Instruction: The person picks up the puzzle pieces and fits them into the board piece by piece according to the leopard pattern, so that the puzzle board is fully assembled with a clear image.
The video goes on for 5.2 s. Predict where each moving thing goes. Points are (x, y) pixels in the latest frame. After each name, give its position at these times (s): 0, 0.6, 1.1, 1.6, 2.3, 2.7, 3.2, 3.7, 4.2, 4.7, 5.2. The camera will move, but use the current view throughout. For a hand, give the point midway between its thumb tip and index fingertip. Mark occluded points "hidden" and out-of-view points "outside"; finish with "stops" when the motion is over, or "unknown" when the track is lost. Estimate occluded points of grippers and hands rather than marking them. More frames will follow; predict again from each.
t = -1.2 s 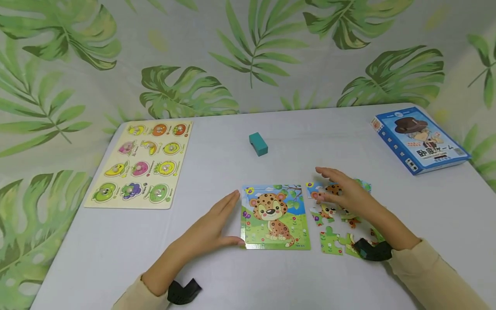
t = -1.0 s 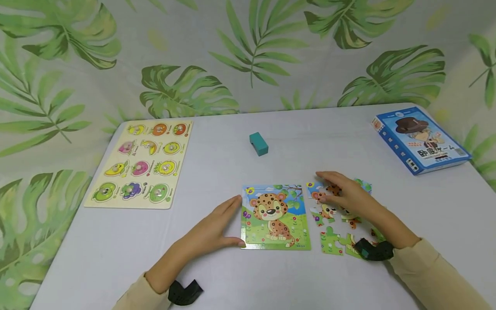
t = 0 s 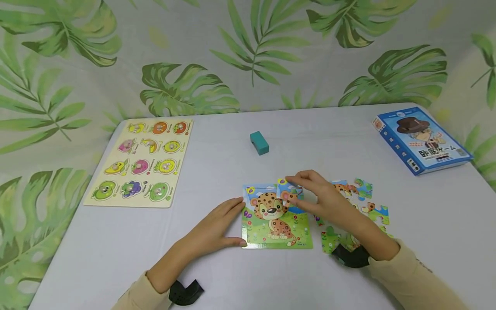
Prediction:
puzzle piece with yellow logo and leopard ear: (288, 189) (261, 201) (256, 195) stops
puzzle piece with spotted leopard forehead: (345, 189) (345, 189) (345, 189) (345, 189) (345, 189) (345, 189) (340, 188) (337, 184) (321, 177) (276, 192) (268, 195)
right hand: (292, 190) (265, 199) (259, 196) (261, 193) (336, 173) (346, 179) (347, 184) (343, 184) (327, 179) (284, 191) (278, 195)

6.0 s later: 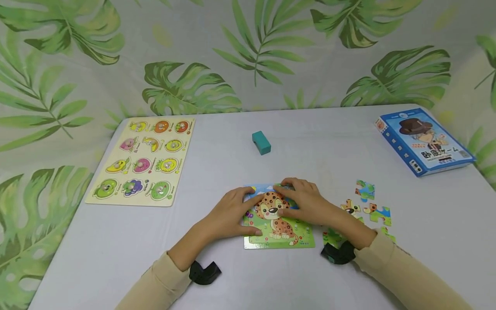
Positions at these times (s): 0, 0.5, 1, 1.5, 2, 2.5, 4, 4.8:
puzzle piece with sky and leafy branch: (366, 189) (366, 189) (366, 189) (365, 189) (365, 184) (321, 187) (294, 194) (291, 193)
left hand: (266, 212) (266, 212) (266, 212) (265, 212) (265, 212) (269, 209) (278, 206) (250, 214)
right hand: (279, 198) (318, 177) (366, 178) (365, 186) (363, 185) (321, 191) (297, 193) (330, 207)

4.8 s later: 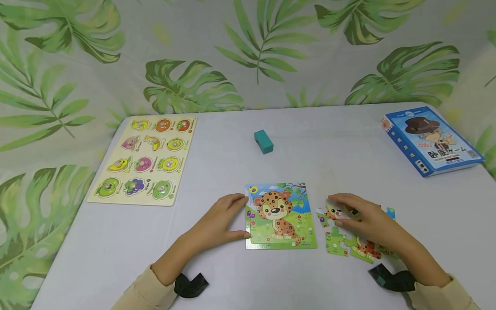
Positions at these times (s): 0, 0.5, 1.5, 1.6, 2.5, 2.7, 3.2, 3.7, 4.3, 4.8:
puzzle piece with leopard cheek and purple flowers: (329, 214) (329, 213) (261, 214) stops
puzzle piece with leopard nose and chest: (353, 214) (353, 214) (353, 214) (353, 214) (353, 214) (353, 214) (353, 214) (355, 213) (356, 213) (313, 213)
left hand: (252, 214) (253, 219) (254, 225) (253, 225) (256, 229) stops
right hand: (333, 208) (330, 214) (269, 214) (267, 214) (272, 212) (294, 207) (351, 206) (354, 211) (352, 211) (314, 210)

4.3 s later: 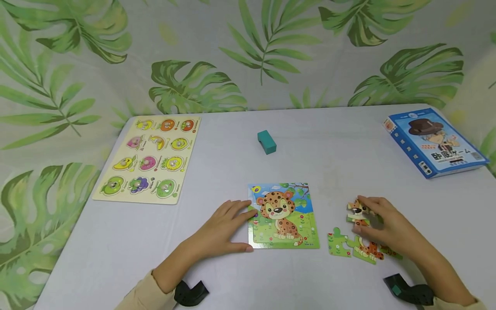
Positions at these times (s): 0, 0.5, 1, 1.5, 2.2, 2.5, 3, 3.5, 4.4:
puzzle piece with leopard nose and chest: (359, 213) (316, 212) (283, 216) stops
puzzle piece with blue sky and grass edge: (387, 214) (387, 214) (387, 214) (387, 214) (387, 214) (387, 214) (387, 214) (386, 214) (379, 206)
right hand: (355, 211) (317, 210) (284, 213) (280, 214) (287, 210) (327, 200) (384, 202) (382, 208) (373, 204)

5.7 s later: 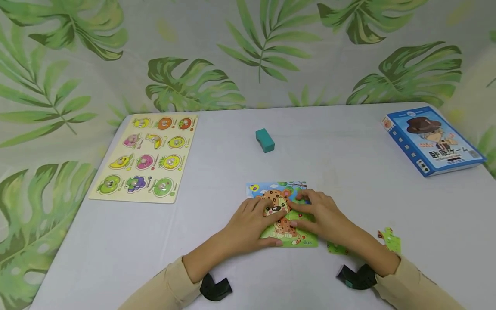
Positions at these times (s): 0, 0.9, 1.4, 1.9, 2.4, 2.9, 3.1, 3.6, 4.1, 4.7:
green grass corner puzzle piece: (336, 248) (336, 248) (336, 248) (337, 239) (307, 229) (264, 229) stops
left hand: (287, 225) (253, 222) (254, 225) (254, 226) (254, 225) (254, 225) (256, 229) (258, 237) stops
right hand: (292, 212) (334, 225) (333, 236) (333, 236) (306, 225) (267, 226) (264, 226) (261, 227) (268, 223) (339, 223)

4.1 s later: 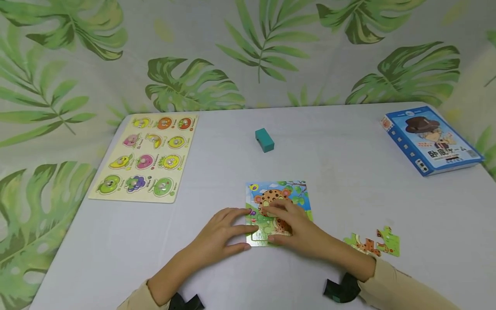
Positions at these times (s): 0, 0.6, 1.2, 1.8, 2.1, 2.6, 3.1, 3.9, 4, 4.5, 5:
puzzle piece with leopard paws: (365, 245) (365, 245) (365, 245) (360, 245) (337, 234) (290, 228) (281, 229) stops
right hand: (268, 222) (339, 222) (363, 241) (358, 244) (335, 234) (291, 228) (281, 229) (285, 233) (290, 231) (348, 221) (387, 229)

